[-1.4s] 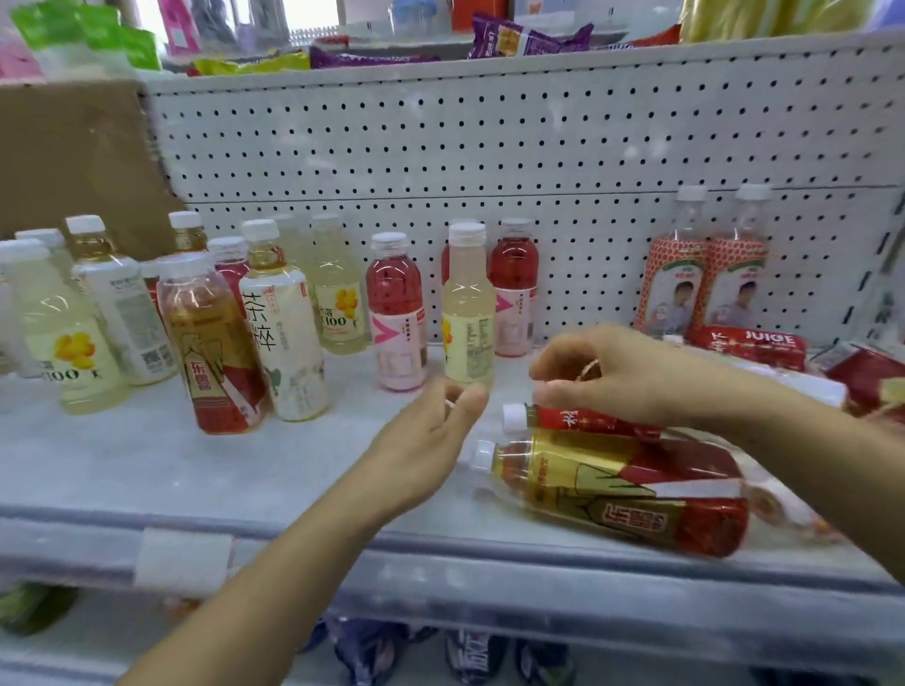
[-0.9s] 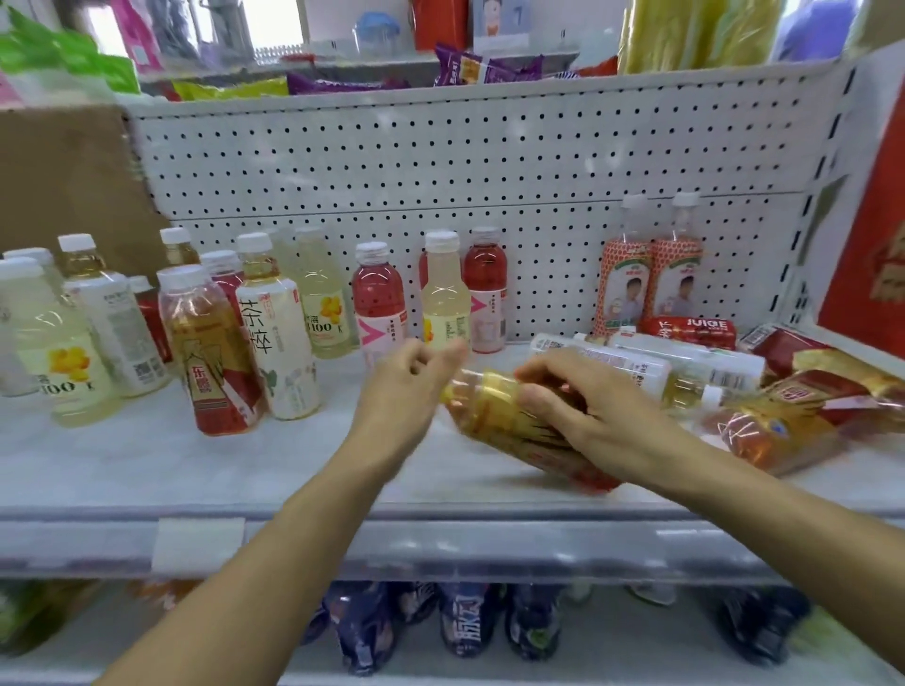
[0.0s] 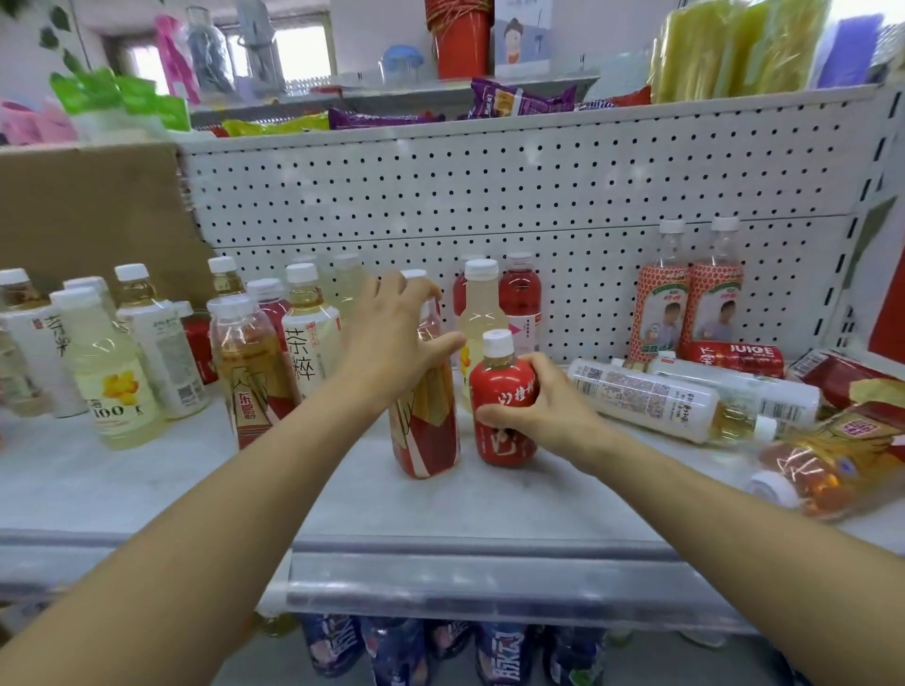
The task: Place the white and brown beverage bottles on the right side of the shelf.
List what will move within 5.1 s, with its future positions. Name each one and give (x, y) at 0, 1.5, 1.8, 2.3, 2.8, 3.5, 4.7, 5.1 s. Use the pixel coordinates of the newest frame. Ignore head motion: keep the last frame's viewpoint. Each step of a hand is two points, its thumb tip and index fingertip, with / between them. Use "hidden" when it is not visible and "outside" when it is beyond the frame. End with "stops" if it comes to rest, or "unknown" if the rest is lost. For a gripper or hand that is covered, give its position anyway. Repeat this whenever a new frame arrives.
white-label tea bottle: (658, 402) (567, 320) (571, 318) (571, 310) stops
white-label tea bottle: (738, 389) (707, 396) (699, 368) (664, 333) (656, 326) stops
gold and red energy drink bottle: (834, 464) (834, 464) (834, 464) (834, 464) (807, 463) (664, 373) (646, 366) (646, 366)
gold and red energy drink bottle: (855, 382) (855, 382) (855, 382) (855, 382) (855, 382) (855, 382) (741, 396) (751, 392)
small red juice bottle: (730, 358) (730, 358) (730, 358) (730, 358) (730, 358) (730, 358) hidden (817, 381)
left hand: (462, 331)/(435, 287) (600, 322)/(546, 308) (597, 329)/(545, 289) (669, 367)/(626, 327) (819, 497)/(762, 436) (716, 318)/(674, 289) (831, 432)/(744, 355) (831, 431)/(748, 360)
right hand: (475, 415)/(504, 365) (675, 408)/(680, 379) (658, 363)/(670, 342) (659, 334)/(673, 310) (842, 514)/(775, 457) (729, 418)/(724, 353) (711, 370)/(714, 362) (729, 385)/(744, 363)

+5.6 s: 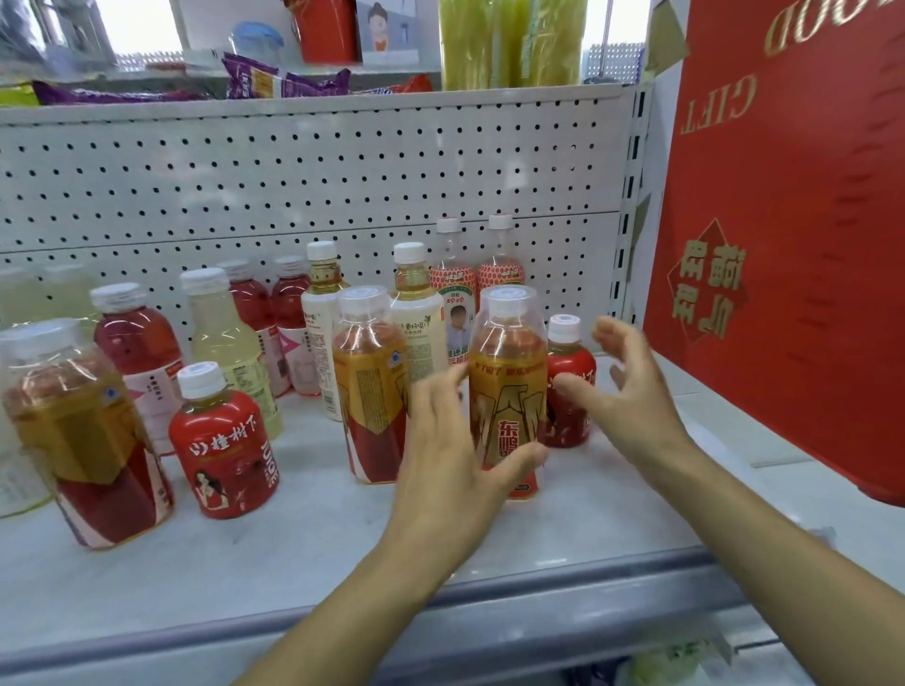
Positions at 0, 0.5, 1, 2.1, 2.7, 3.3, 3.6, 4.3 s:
gold and red energy drink bottle: (372, 386) (379, 394) (377, 415) hidden hidden hidden hidden outside
gold and red energy drink bottle: (508, 392) (507, 394) (491, 406) hidden hidden hidden hidden outside
left hand: (549, 442)/(475, 358) (439, 415)/(372, 363) (429, 417)/(354, 375) unknown
right hand: (550, 376)/(588, 320) (459, 416)/(509, 347) (453, 423)/(484, 361) unknown

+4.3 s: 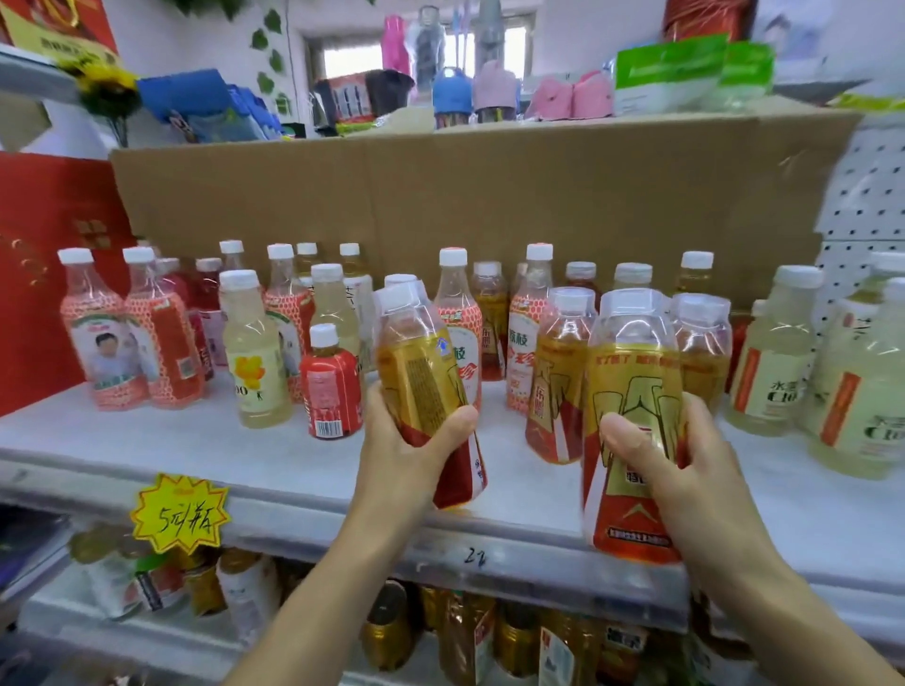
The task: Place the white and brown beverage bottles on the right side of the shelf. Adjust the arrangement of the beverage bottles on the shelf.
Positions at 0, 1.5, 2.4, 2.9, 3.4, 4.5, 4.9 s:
gold and red energy drink bottle: (427, 396) (483, 389) stops
gold and red energy drink bottle: (635, 426) (538, 424) (537, 392) stops
pink lychee soda bottle: (457, 328) (452, 349) (381, 380) (453, 357) (553, 324) (477, 473) (500, 499)
pink lychee soda bottle: (530, 330) (530, 330) (530, 330) (530, 330) (512, 304) (401, 385) (387, 383)
left hand: (474, 408)/(413, 364) (468, 254)/(461, 240) (382, 270)/(401, 251) (531, 212)/(534, 219) (535, 251)/(537, 266) (416, 425)/(404, 354) (399, 423)/(390, 353)
right hand: (621, 423)/(630, 385) (470, 303)/(473, 281) (337, 380)/(380, 342) (382, 343)/(459, 300) (495, 305)/(554, 285) (432, 453)/(503, 415) (459, 472)/(543, 418)

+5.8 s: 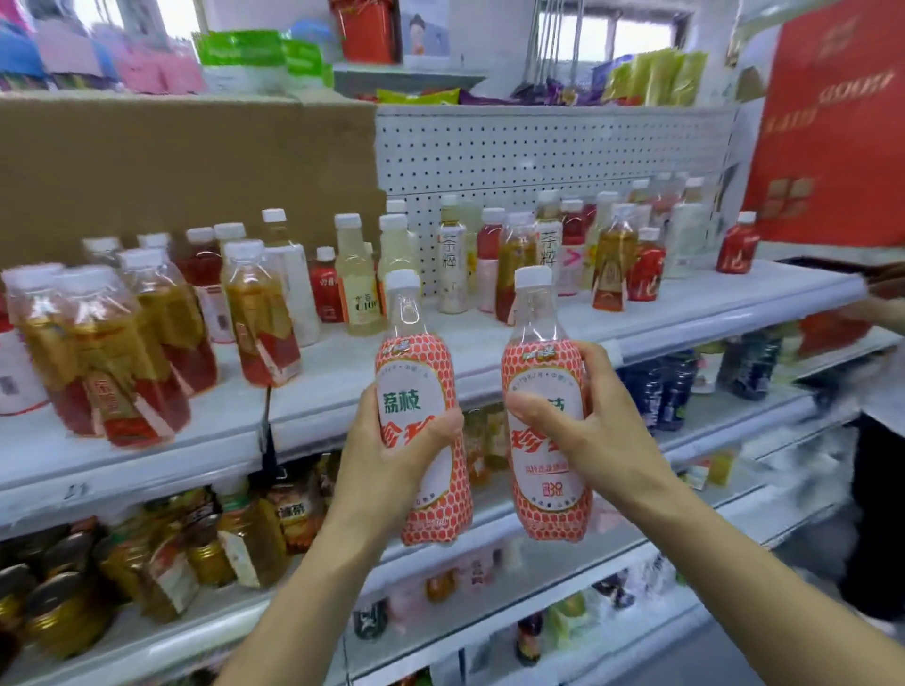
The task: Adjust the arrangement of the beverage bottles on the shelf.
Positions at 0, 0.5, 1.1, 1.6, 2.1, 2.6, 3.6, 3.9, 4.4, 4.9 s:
white-label tea bottle: hidden (641, 218) (641, 218) (641, 218) (641, 218) (641, 218) (628, 235) (636, 237) (697, 243) (676, 250)
white-label tea bottle: (686, 229) (686, 229) (686, 229) (686, 229) (686, 229) (686, 229) (686, 229) (684, 230) (738, 235) (716, 242)
pink lychee soda bottle: (546, 407) (695, 314) (780, 232) (771, 223) (716, 221) (742, 179) stops
pink lychee soda bottle: (420, 410) (618, 313) (728, 246) (769, 222) (737, 227) (748, 222) (749, 215) stops
left hand: (458, 416)/(421, 377) (637, 321)/(598, 302) (741, 254)/(699, 244) (777, 232)/(723, 224) (742, 247)/(705, 222) (750, 248)/(716, 221) (656, 183)/(624, 178) (661, 180)/(649, 191) (732, 182)/(715, 193) (723, 245)/(693, 233)
right hand: (510, 395)/(545, 344) (669, 307)/(688, 279) (766, 224)/(768, 214) (748, 229)/(764, 207) (700, 223)/(710, 201) (753, 212)/(730, 202) (710, 183)/(724, 152) (689, 187)/(684, 185) (744, 189)/(739, 184) (733, 250)/(722, 231)

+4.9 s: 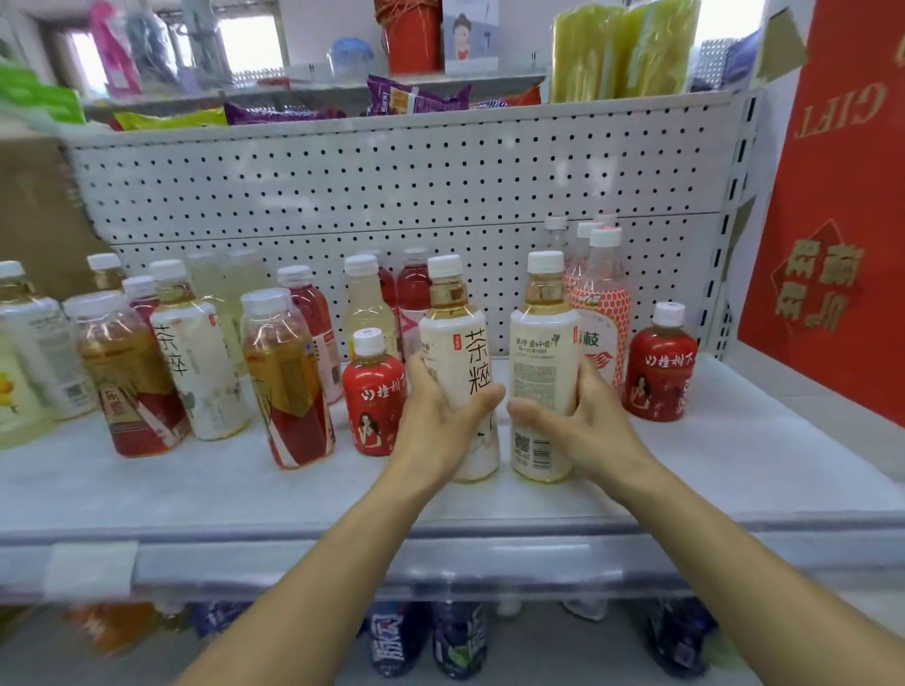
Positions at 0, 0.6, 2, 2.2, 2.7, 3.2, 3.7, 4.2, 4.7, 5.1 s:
white-label tea bottle: (458, 371) (337, 446) outside outside outside outside outside outside outside outside
white-label tea bottle: (544, 368) (446, 411) outside outside outside outside outside outside outside outside
left hand: (500, 387)/(448, 352) (362, 435)/(330, 402) outside outside outside outside outside outside outside outside
right hand: (507, 405)/(537, 351) (404, 439)/(446, 380) outside outside outside outside outside outside outside outside

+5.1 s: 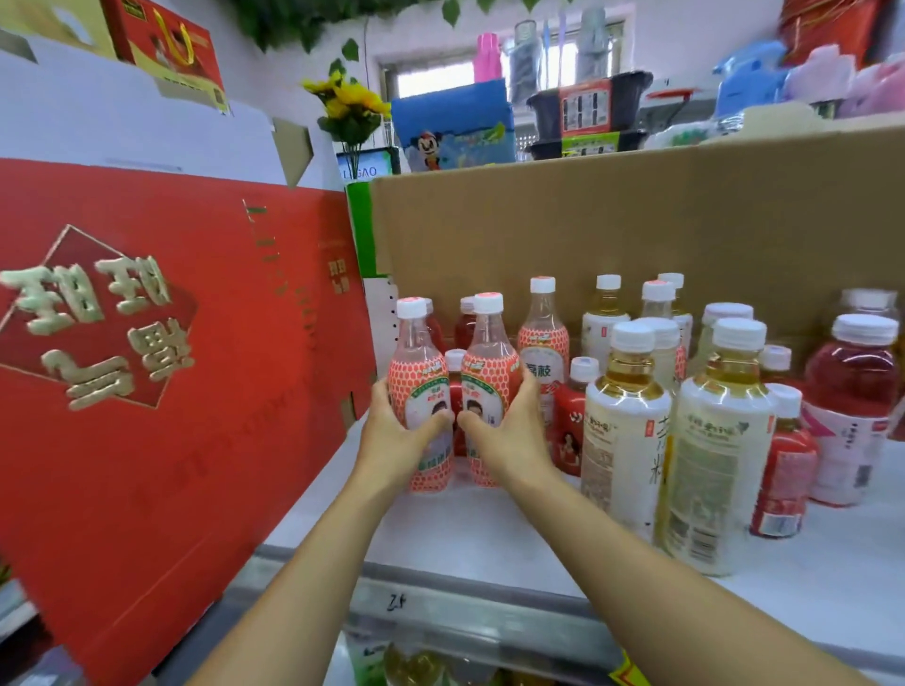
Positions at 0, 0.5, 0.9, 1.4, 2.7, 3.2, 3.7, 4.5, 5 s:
pink soda bottle with portrait label: (420, 396) (406, 420) (449, 580) outside hidden hidden hidden hidden hidden
pink soda bottle with portrait label: (491, 390) (482, 427) (631, 556) outside hidden hidden hidden hidden hidden
left hand: (450, 415)/(410, 377) (444, 450)/(402, 396) (508, 603)/(452, 518) outside unknown
right hand: (457, 417)/(512, 362) (443, 455)/(487, 395) (578, 604)/(621, 480) outside unknown

